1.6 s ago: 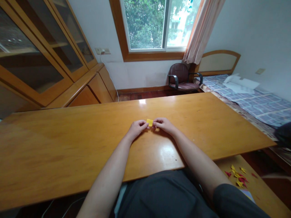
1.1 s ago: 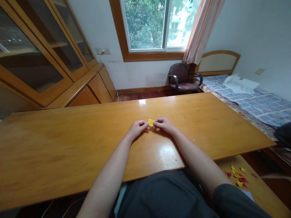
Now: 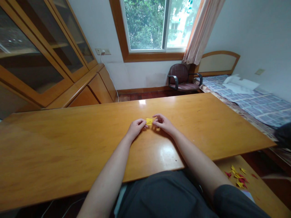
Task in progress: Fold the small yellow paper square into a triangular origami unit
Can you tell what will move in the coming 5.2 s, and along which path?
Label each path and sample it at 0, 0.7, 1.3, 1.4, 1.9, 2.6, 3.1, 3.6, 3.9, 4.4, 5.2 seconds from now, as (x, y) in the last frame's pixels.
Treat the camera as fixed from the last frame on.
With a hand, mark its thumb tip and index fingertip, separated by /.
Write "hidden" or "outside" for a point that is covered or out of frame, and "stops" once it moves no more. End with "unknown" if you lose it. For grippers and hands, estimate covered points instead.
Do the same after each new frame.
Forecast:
right hand: (153, 123)/(153, 119) (152, 124)/(151, 121) (152, 124)/(152, 124) (152, 124)/(152, 125) (153, 122)/(153, 123) (153, 123)/(152, 123) (152, 124)/(151, 125) (153, 125)/(152, 125) (153, 126)/(151, 126) (152, 125)/(152, 125) (152, 126)/(153, 119)

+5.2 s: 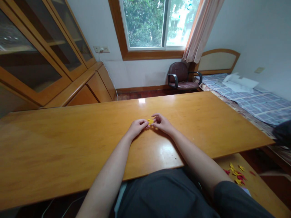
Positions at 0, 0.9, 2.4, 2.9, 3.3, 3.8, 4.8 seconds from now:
right hand: (152, 125)/(152, 118) (153, 122)/(153, 119) (150, 124)/(149, 125) (150, 125)/(151, 126) (153, 123)/(152, 124) stops

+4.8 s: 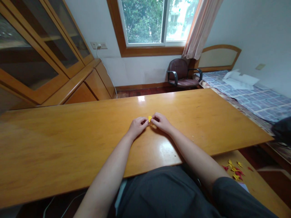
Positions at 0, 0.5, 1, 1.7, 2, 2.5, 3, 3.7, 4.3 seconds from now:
left hand: (148, 122)/(149, 124) (148, 121)/(148, 123) (147, 121)/(147, 122) (151, 123)/(151, 117) (150, 123)/(152, 117) (148, 122)/(151, 120) stops

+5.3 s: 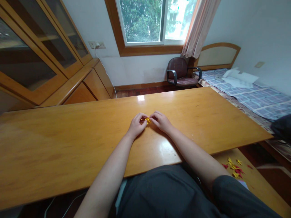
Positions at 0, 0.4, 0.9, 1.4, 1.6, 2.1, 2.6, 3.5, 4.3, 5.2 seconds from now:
right hand: (151, 119)/(150, 120) (151, 119)/(150, 120) (151, 119)/(150, 120) (150, 120)/(150, 120) (150, 121)/(149, 119) (149, 123)/(149, 120) stops

